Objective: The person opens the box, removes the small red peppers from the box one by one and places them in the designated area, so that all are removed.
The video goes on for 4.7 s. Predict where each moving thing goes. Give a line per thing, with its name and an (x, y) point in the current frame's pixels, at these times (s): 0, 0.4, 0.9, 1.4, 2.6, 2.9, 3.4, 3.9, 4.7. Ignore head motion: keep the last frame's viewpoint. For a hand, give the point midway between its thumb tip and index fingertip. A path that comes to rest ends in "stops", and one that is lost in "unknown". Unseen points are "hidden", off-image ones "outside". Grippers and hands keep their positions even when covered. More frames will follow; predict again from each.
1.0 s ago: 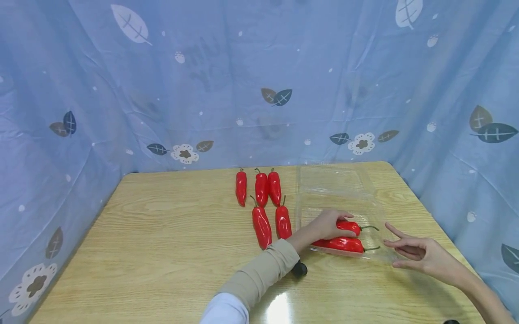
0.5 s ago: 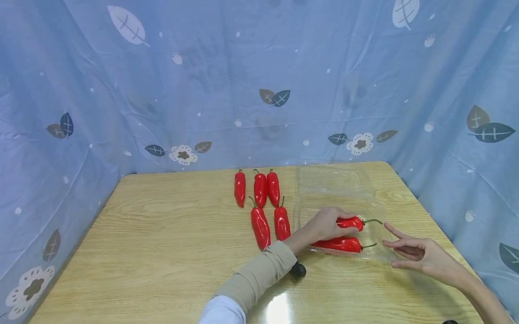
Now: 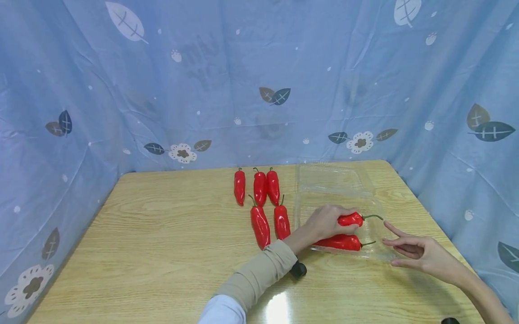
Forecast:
red pepper: (341, 221) (340, 220) (331, 215) (304, 216) (236, 246) (231, 242) (235, 232) (238, 225) (238, 224)
left hand: (361, 220) (360, 219) (350, 214) (325, 214) (245, 226) (233, 220) (235, 211) (237, 204) (233, 197)

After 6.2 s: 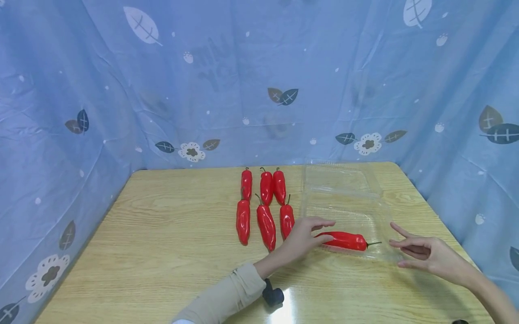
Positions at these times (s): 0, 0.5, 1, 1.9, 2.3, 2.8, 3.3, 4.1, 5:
red pepper: (341, 240) (341, 240) (341, 240) (346, 238) (347, 238) (348, 236) (341, 220) (290, 223) (236, 222)
left hand: (337, 233) (352, 236) (363, 237) (369, 246) (370, 242) (370, 239) (363, 220) (312, 219) (246, 202)

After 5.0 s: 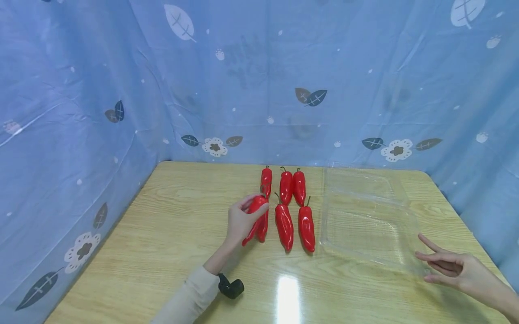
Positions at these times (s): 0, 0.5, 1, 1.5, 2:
red pepper: (255, 219) (243, 200) (241, 186) (243, 183) (248, 183)
left hand: (266, 200) (247, 180) (244, 167) (246, 168) (251, 169)

